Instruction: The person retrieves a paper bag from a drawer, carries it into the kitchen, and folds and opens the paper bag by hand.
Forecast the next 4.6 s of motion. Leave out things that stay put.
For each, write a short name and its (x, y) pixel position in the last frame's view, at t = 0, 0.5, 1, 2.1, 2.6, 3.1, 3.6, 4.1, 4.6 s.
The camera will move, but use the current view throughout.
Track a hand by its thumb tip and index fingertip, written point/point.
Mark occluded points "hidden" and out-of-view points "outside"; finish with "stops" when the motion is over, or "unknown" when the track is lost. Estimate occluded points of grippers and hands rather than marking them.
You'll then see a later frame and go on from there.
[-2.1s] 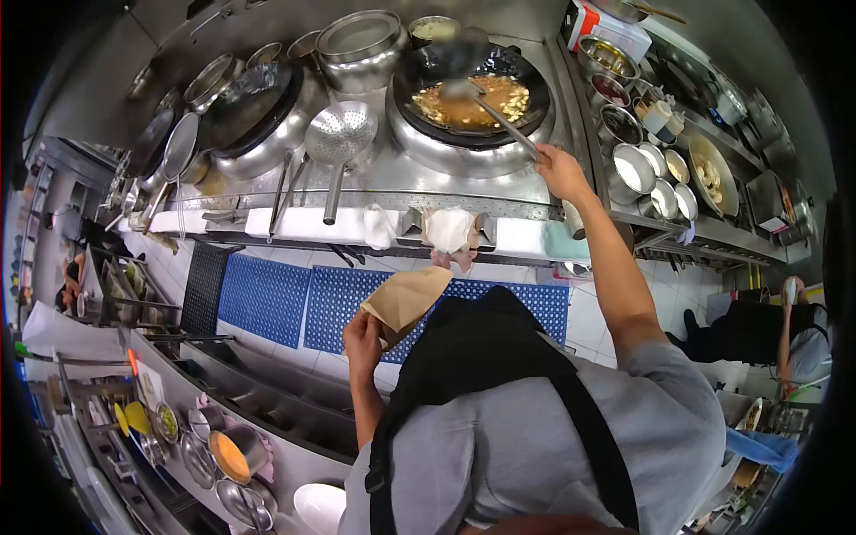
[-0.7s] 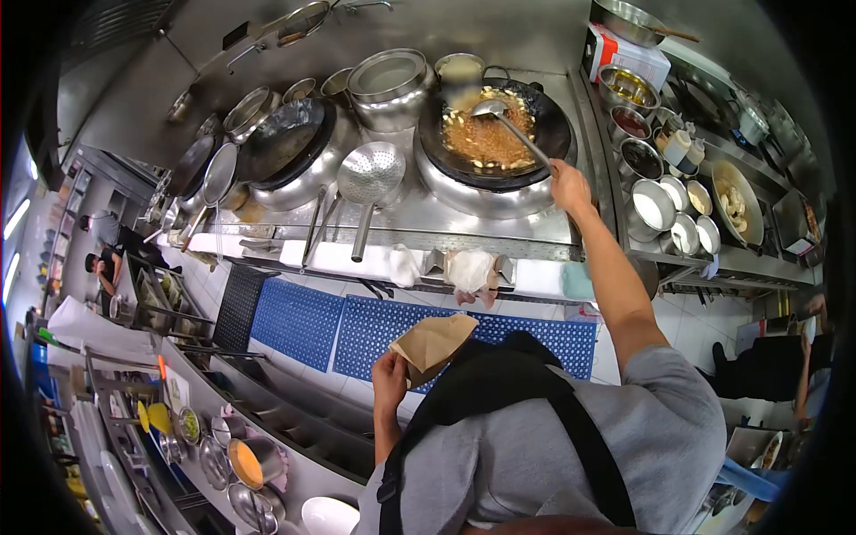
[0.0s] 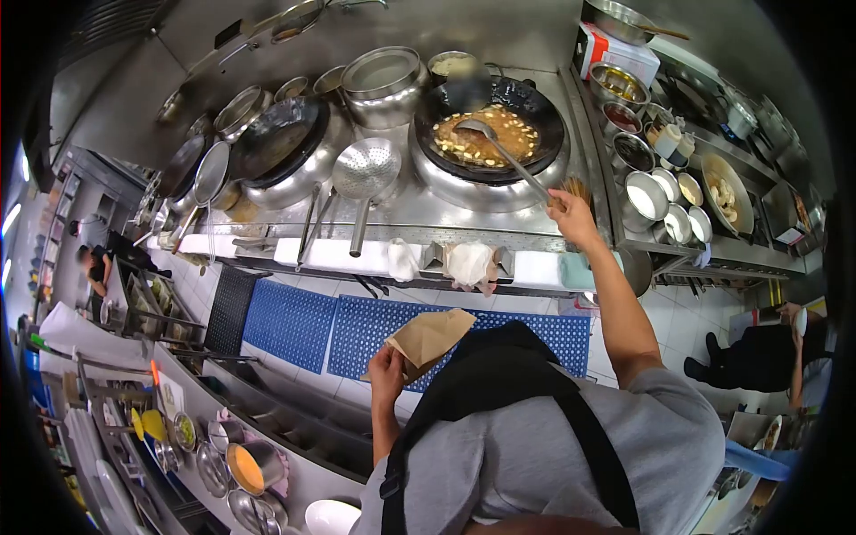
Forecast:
brown paper bag: (427, 340) (428, 324) (432, 290) (400, 327) (267, 387) (231, 426) (243, 499) outside outside
long metal ladle with wooden grip: (514, 162) (533, 176) (514, 141) (518, 155) (518, 155) hidden hidden hidden hidden
left hand: (398, 346)/(405, 346) (395, 332)/(405, 328) (397, 308)/(406, 307) (383, 329)/(382, 333) (278, 401)/(286, 395) (241, 433)/(248, 433) (247, 494)/(250, 491) outside outside
right hand: (548, 211)/(549, 194) (577, 227)/(575, 206) (540, 182)/(541, 160) (403, 280)/(395, 274) (287, 398)/(277, 385) (240, 421)/(226, 412) (242, 479)/(230, 481) outside outside

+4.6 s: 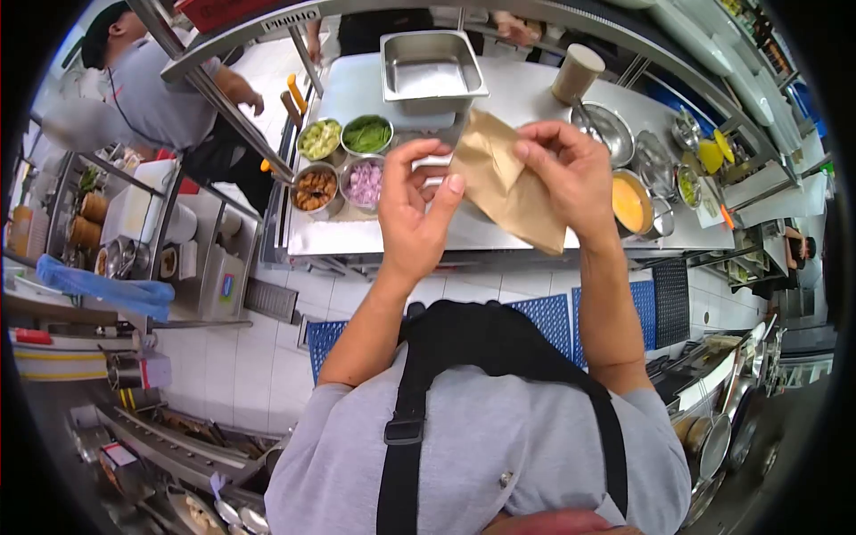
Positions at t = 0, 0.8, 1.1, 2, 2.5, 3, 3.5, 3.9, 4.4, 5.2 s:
brown paper bag: (503, 181) (554, 176) (545, 181) (539, 192) (514, 167) (509, 154) (504, 167) (472, 175) (467, 229) (350, 276)
left hand: (460, 179)/(443, 151) (536, 170)/(528, 170) (524, 163)/(519, 167) (519, 170)/(514, 175) (514, 176)/(510, 186) (511, 183)/(506, 188) (506, 182)/(505, 186) (501, 200)/(495, 198) (493, 242)/(485, 245) (366, 290)/(362, 287)
right hand: (519, 147)/(516, 138) (570, 151)/(575, 135) (552, 164)/(558, 153) (545, 154)/(547, 156) (527, 178)/(530, 164) (525, 173)/(529, 164) (518, 167)/(514, 159) (501, 171)/(501, 168) (485, 221)/(484, 214) (365, 272)/(369, 265)

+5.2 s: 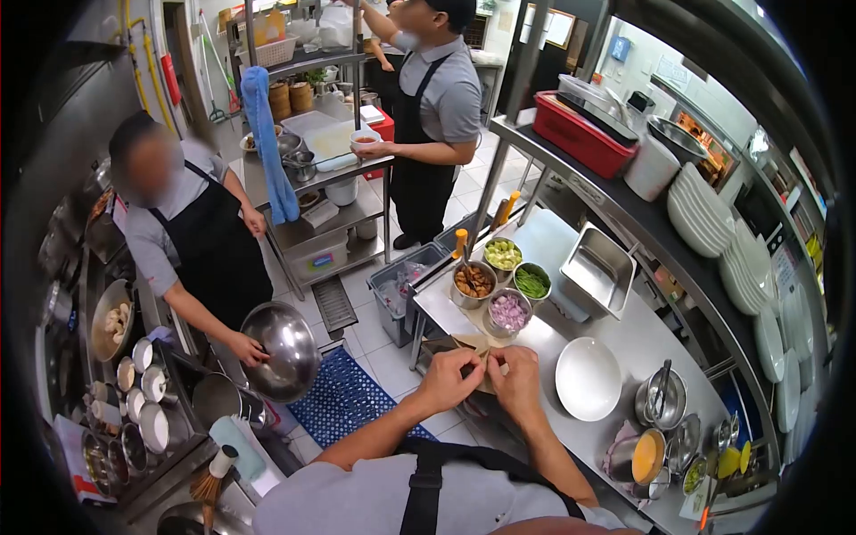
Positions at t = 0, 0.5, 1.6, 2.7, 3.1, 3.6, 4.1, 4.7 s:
brown paper bag: (479, 352) (456, 373) (530, 473) (600, 517) (595, 525) (588, 526) (591, 526) (574, 515)
left hand: (481, 368)/(478, 364) (454, 375)/(452, 374) (536, 482)/(527, 481) (604, 521)/(597, 524) (600, 528)/(591, 531) (590, 530)/(582, 533) (594, 526)/(585, 530) (578, 513)/(570, 516)
right hand: (490, 359)/(494, 357) (464, 368)/(470, 366) (538, 470)/(541, 468) (602, 512)/(604, 508) (598, 518)/(596, 512) (588, 523)/(590, 518) (593, 518)/(591, 513) (576, 506)/(577, 502)

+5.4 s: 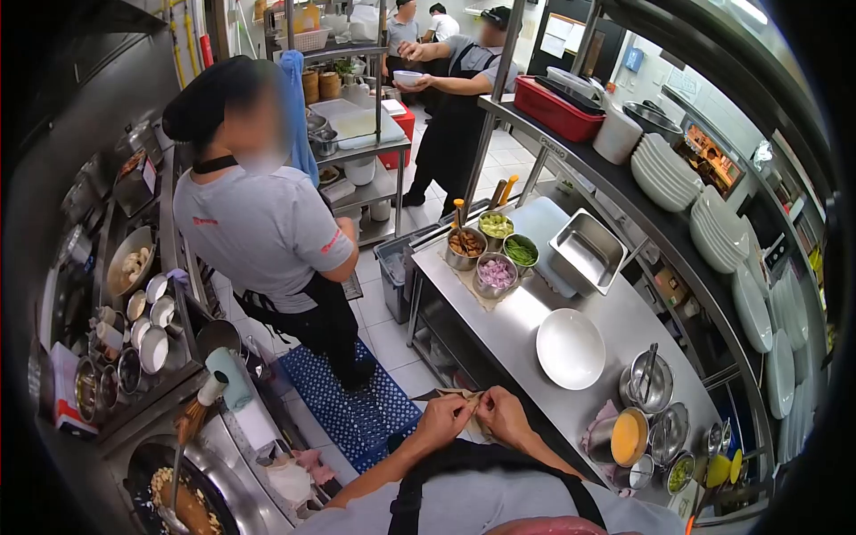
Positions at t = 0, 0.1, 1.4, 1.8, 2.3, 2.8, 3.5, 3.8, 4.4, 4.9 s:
brown paper bag: (469, 408) (469, 397) (472, 339) (471, 366) (488, 364) (512, 325) (501, 309) (502, 294) (480, 285) (479, 290)
left hand: (472, 407)/(467, 409) (468, 394)/(464, 396) (471, 344)/(465, 344) (478, 355)/(474, 356) (492, 354)/(490, 354) (512, 316)/(502, 323) (501, 303)/(494, 303) (497, 293)/(492, 284) (489, 298)/(483, 314) (489, 302)/(483, 311)
right hand: (480, 403)/(486, 403) (478, 392)/(482, 392) (485, 345)/(489, 346) (480, 359)/(485, 360) (496, 355)/(500, 352) (523, 315)/(527, 313) (515, 306)/(518, 308) (515, 299)/(517, 303) (501, 303)/(505, 307) (505, 305)/(508, 308)

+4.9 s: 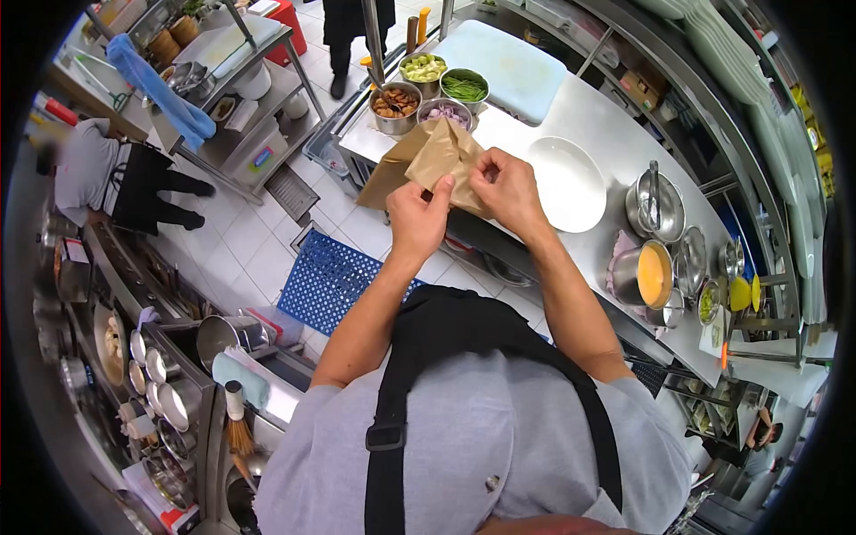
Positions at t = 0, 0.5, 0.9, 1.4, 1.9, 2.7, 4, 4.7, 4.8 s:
brown paper bag: (431, 163) (434, 165) (448, 165) (454, 163) (450, 157) (437, 172) (449, 179) (441, 168) (441, 166)
left hand: (451, 175)/(447, 187) (448, 176)/(445, 187) (451, 179)/(447, 191) (457, 182)/(456, 187) (457, 175)/(456, 181) (436, 193)/(429, 200) (449, 178)/(448, 177) (438, 168)/(436, 166) (452, 189)/(449, 187)

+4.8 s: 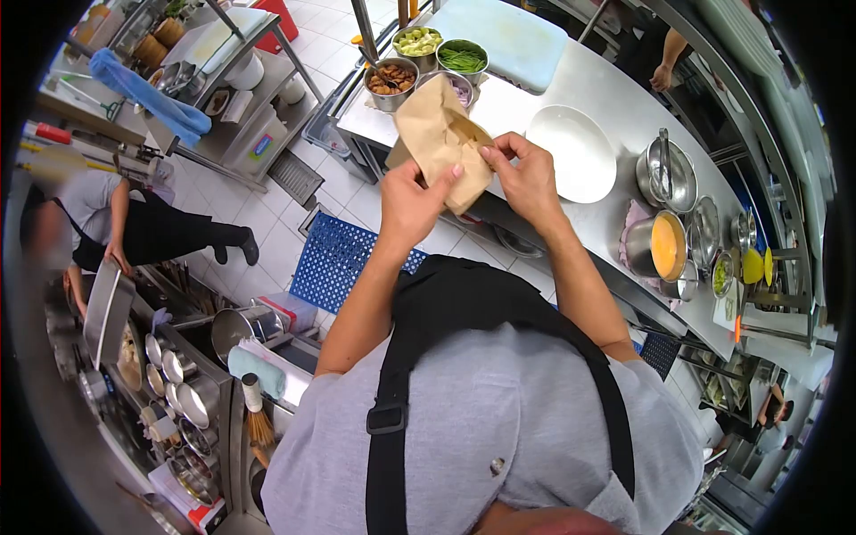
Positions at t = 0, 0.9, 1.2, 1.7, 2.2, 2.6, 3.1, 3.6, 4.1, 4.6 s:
brown paper bag: (441, 142) (456, 164) (448, 173) (452, 184) (452, 186) (448, 186) (452, 188) (440, 211) (414, 222) (366, 236)
left hand: (455, 166)/(452, 164) (437, 183)/(432, 183) (429, 175)/(407, 140) (434, 172)/(431, 162) (439, 176)/(437, 163) (432, 173)/(431, 163) (426, 169)/(425, 166) (419, 197)/(414, 195) (395, 220)/(388, 221) (349, 227)/(339, 224)
right hand: (486, 149)/(492, 154) (504, 136)/(512, 101) (470, 152)/(477, 156) (457, 155)/(464, 156) (460, 161)/(463, 150) (456, 165)/(459, 152) (458, 166)/(462, 155) (440, 184)/(443, 176) (411, 207)/(412, 199) (363, 212)/(368, 204)

